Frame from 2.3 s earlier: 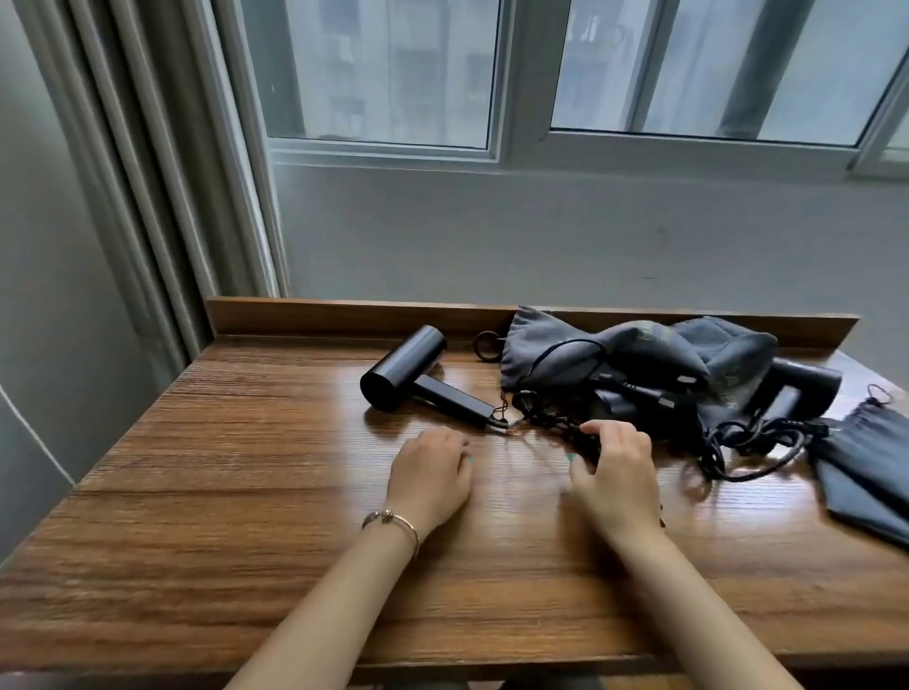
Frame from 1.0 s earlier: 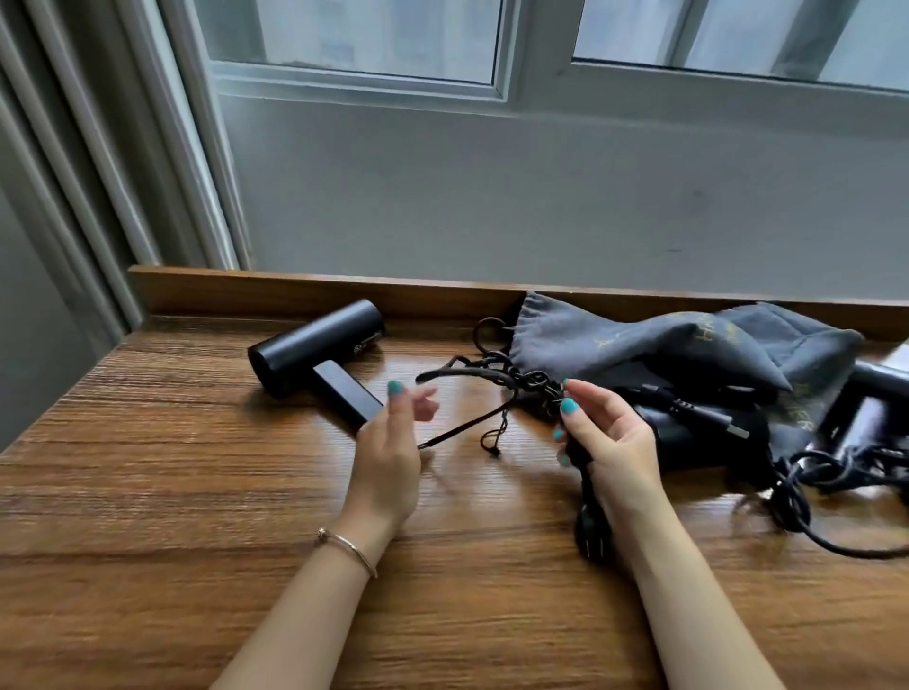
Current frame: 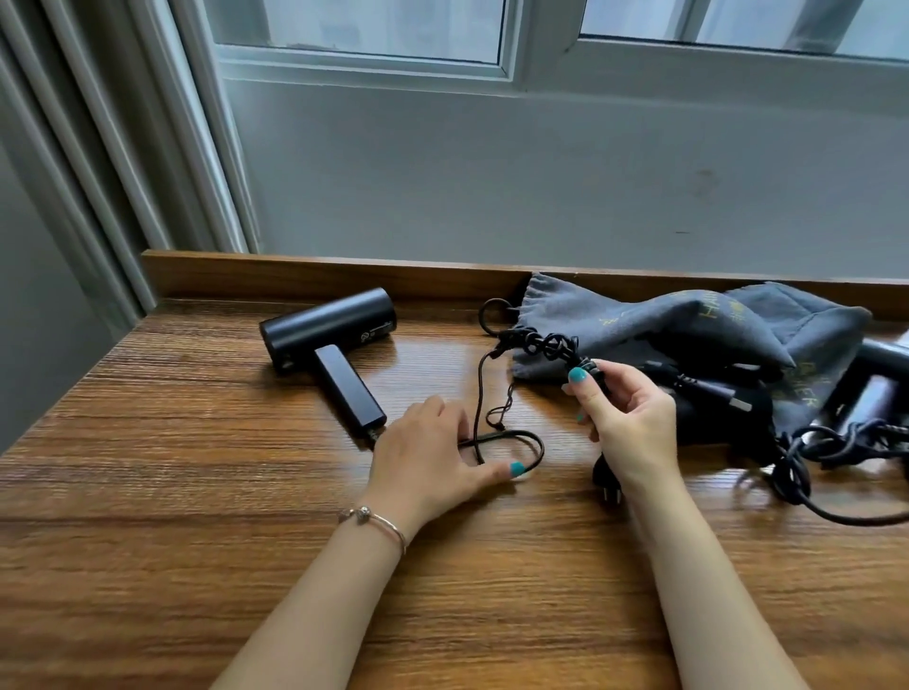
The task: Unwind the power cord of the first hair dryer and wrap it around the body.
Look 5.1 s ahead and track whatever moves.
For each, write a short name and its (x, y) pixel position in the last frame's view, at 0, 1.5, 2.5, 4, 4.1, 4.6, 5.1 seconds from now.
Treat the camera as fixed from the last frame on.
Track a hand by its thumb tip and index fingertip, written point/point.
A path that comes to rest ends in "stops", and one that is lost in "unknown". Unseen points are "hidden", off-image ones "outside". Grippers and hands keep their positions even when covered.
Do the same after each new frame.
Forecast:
black hair dryer: (331, 347) (124, 398) stops
black hair dryer power cord: (528, 344) (413, 364) (449, 389) (444, 403) (446, 407) (449, 411) (475, 399)
left hand: (520, 459)/(470, 433) (333, 353)/(328, 350) (468, 406)/(452, 369) (470, 408)/(467, 375) (474, 413)/(474, 379) (478, 405)/(479, 380) (472, 404)/(494, 380)
right hand: (575, 376)/(581, 362) (468, 385)/(469, 363) (471, 415)/(492, 404) (475, 400)/(488, 404) (478, 404)/(491, 409) (485, 405)/(495, 399) (488, 401)/(507, 373)

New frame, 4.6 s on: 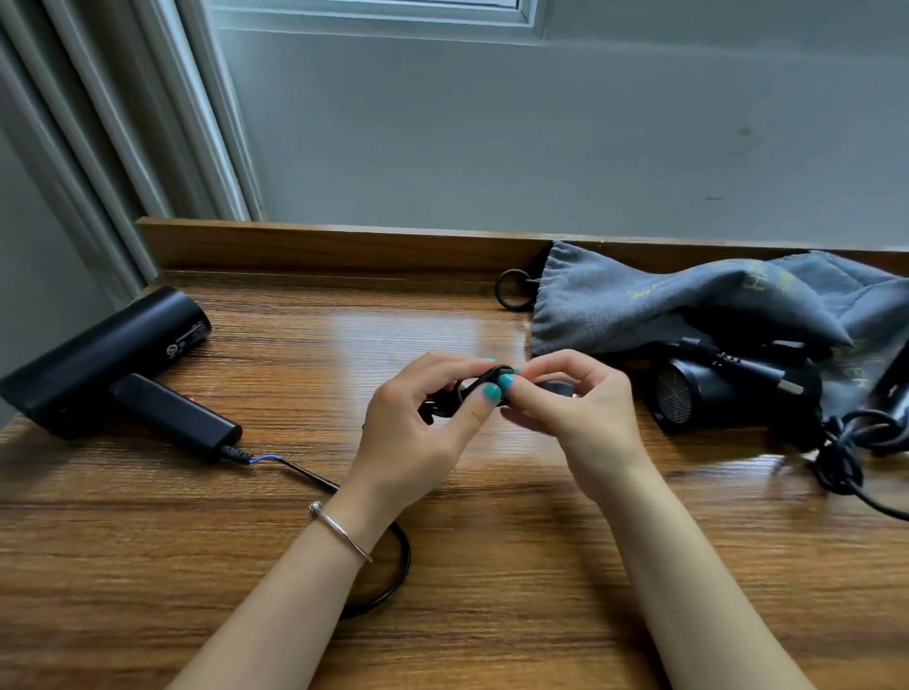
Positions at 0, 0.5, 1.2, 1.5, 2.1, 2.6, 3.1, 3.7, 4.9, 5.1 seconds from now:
black hair dryer power cord: (466, 391) (495, 378) (474, 370) (469, 381) (465, 387) (459, 398) (441, 382) (452, 390) (453, 381) (454, 380)
left hand: (499, 386)/(500, 358) (492, 384)/(516, 358) (468, 365)/(475, 339) (470, 370)/(474, 342) (471, 361)/(481, 341) (470, 383)/(482, 354) (454, 375)/(467, 349) (451, 381)/(473, 352) (480, 379)/(466, 375) (479, 381)/(479, 361)
right hand: (505, 384)/(516, 379) (509, 381)/(532, 350) (510, 381)/(530, 337) (485, 393)/(513, 345) (474, 383)/(501, 355) (479, 394)/(504, 347) (467, 401)/(482, 356) (471, 410)/(484, 366) (477, 394)/(496, 367) (474, 395)/(500, 375)

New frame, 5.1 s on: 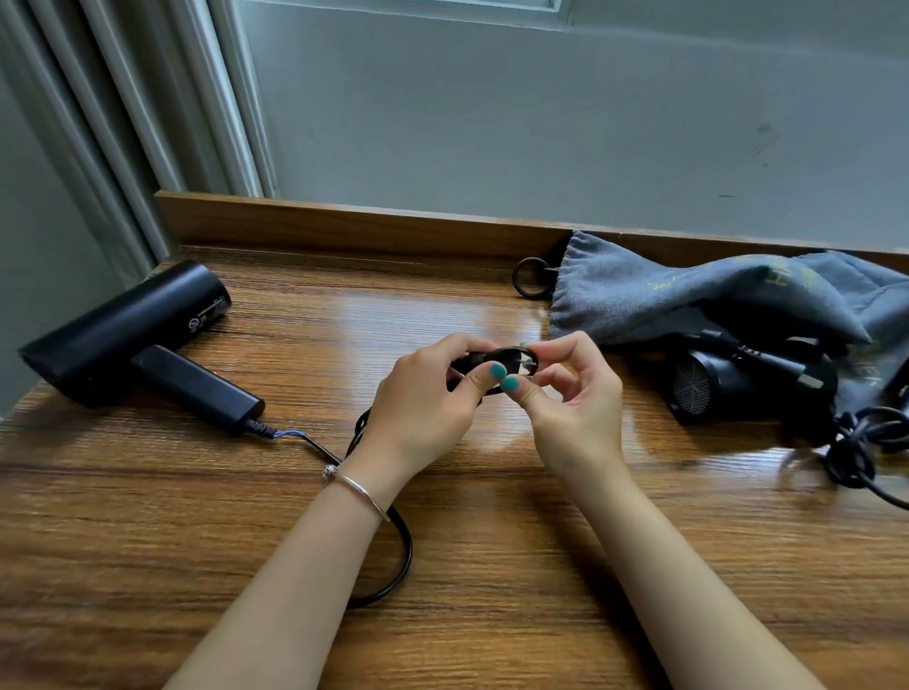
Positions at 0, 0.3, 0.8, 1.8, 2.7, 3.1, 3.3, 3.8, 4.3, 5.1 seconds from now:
black hair dryer power cord: (480, 363) (484, 366) (487, 380) (480, 337) (502, 356) (477, 335) (492, 334) (498, 347) (510, 351) (477, 330)
left hand: (507, 365)/(504, 345) (489, 360)/(506, 339) (493, 395)/(491, 310) (480, 360)/(477, 306) (484, 375)/(491, 355) (465, 346)/(460, 296) (476, 345)/(478, 298) (484, 358)/(495, 314) (498, 365)/(508, 314) (460, 339)/(471, 348)
right hand: (498, 378)/(527, 359) (503, 372)/(531, 357) (519, 363)/(535, 340) (524, 396)/(514, 371) (570, 354)/(559, 341) (528, 388)/(536, 374) (536, 385)/(552, 375) (517, 388)/(524, 374) (530, 390)/(525, 389) (537, 373)/(539, 359)

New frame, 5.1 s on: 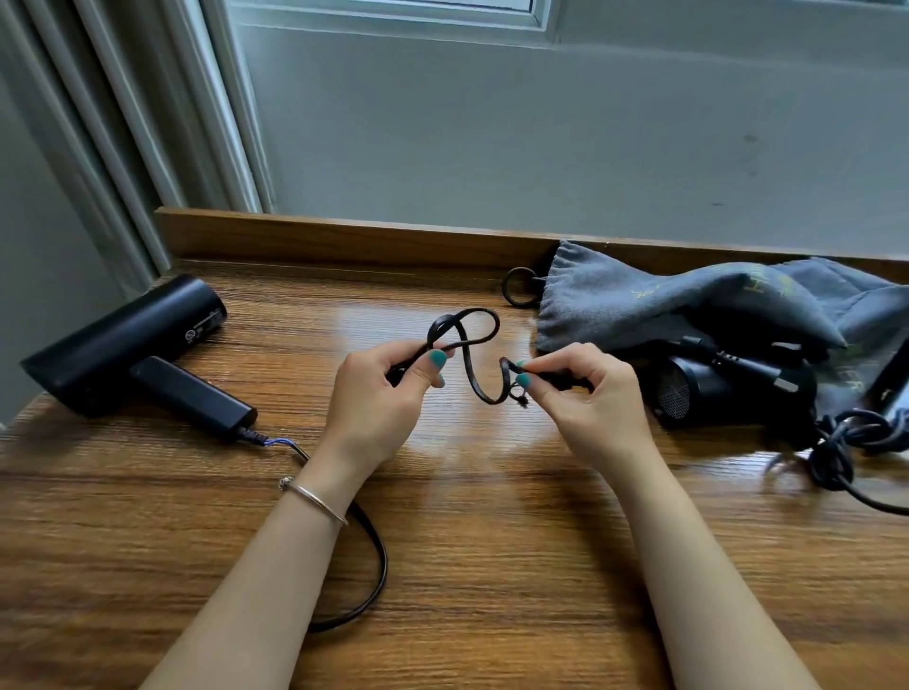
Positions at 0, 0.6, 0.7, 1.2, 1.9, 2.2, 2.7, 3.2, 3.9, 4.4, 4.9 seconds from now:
black hair dryer power cord: (460, 339) (477, 376) (480, 379) (483, 401) (458, 359) (478, 380) (430, 352) (440, 396) (369, 340) (423, 343) (467, 377)
left hand: (442, 347)/(453, 356) (450, 379)/(457, 364) (452, 379)/(459, 364) (465, 405)/(475, 391) (439, 343)/(461, 350) (467, 392)/(483, 362) (414, 352)/(425, 349) (442, 376)/(454, 370) (335, 325)/(348, 328) (402, 341)/(417, 351) (458, 372)/(475, 385)
right hand: (520, 380)/(521, 366) (545, 366)/(536, 358) (566, 359)/(546, 336) (506, 387)/(472, 361) (515, 370)/(524, 370) (550, 350)/(558, 352) (538, 358)/(548, 354) (563, 346)/(571, 351) (507, 399)/(522, 397) (503, 365)/(535, 307) (531, 346)/(523, 347)

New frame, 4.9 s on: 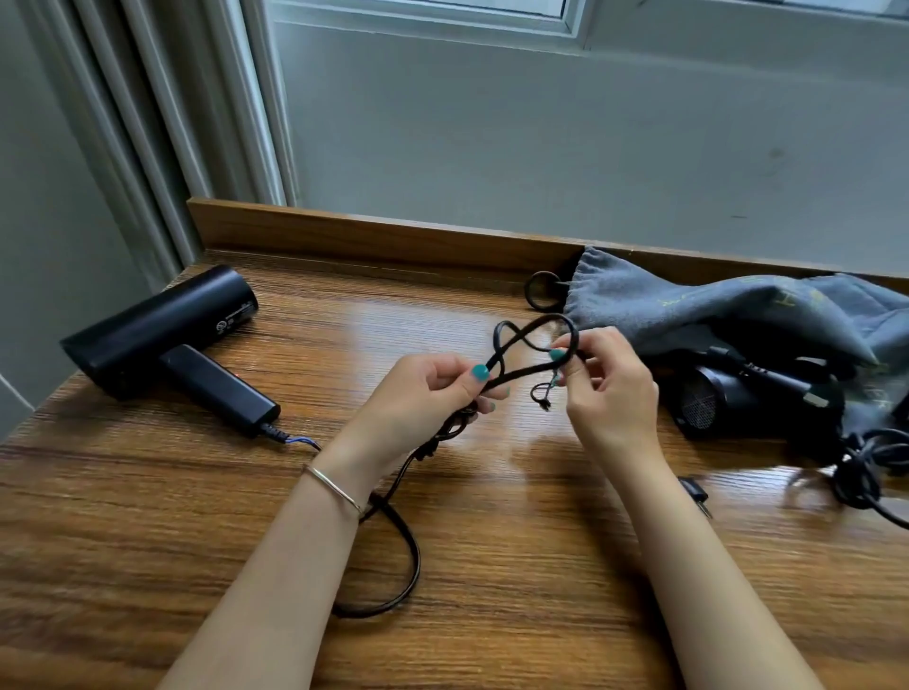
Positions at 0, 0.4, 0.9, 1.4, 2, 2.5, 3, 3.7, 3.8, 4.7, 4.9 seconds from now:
black hair dryer power cord: (494, 377) (487, 390) (483, 394) (456, 343) (408, 335) (473, 359) (481, 405) (466, 393) (454, 394) (432, 361) (435, 362)
left hand: (487, 371)/(503, 385) (481, 405)/(501, 379) (467, 387)/(475, 382) (421, 339)/(431, 349) (374, 326)/(401, 330) (440, 344)/(455, 364) (454, 401)/(468, 401) (454, 398)/(452, 392) (459, 410)/(458, 383) (418, 336)/(433, 298) (419, 336)/(427, 296)
right hand: (558, 349)/(551, 350) (602, 333)/(599, 334) (602, 335)/(598, 337) (572, 349)/(577, 348) (550, 391)/(558, 394) (614, 348)/(614, 349) (628, 346)/(631, 346) (658, 339)/(659, 340) (655, 339)/(656, 340) (559, 384)/(539, 351) (518, 402)/(502, 420)

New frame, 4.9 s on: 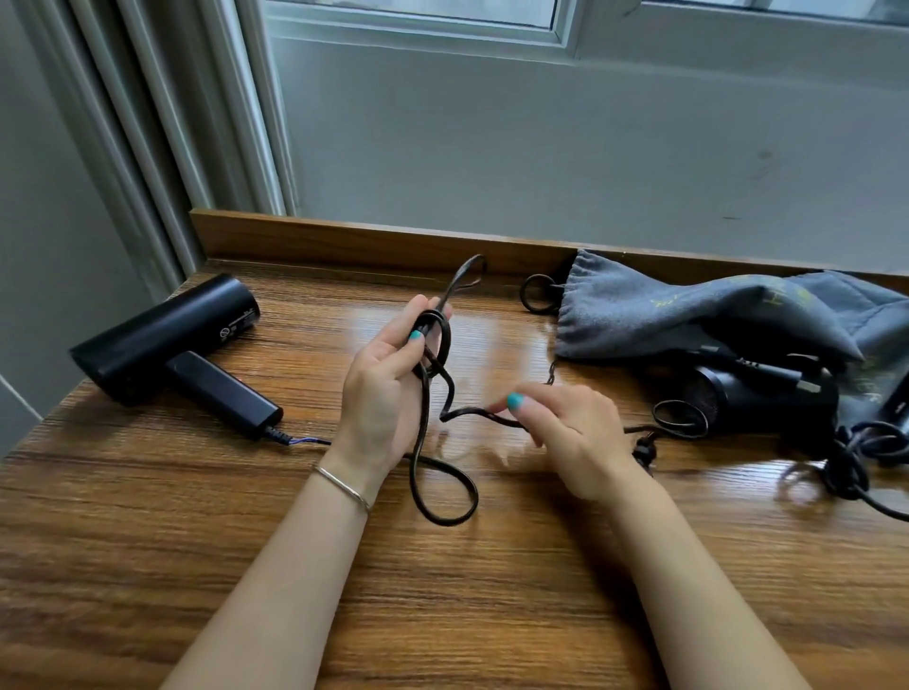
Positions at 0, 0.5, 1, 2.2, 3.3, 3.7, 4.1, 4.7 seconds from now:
black hair dryer power cord: (433, 363) (478, 374) (488, 379) (494, 371) (494, 366) (492, 370) (488, 393) (480, 395)
left hand: (417, 338)/(425, 300) (469, 374)/(459, 319) (471, 372)/(492, 343) (511, 385)/(502, 347) (508, 385)/(494, 343) (501, 370)/(495, 346) (504, 379)/(495, 372) (463, 353)/(457, 359)
right hand: (514, 400)/(499, 419) (512, 367)/(526, 354) (528, 373)/(523, 365) (526, 370)/(516, 367) (527, 383)/(529, 350) (508, 391)/(510, 348) (489, 407)/(499, 371) (498, 393)/(514, 379)

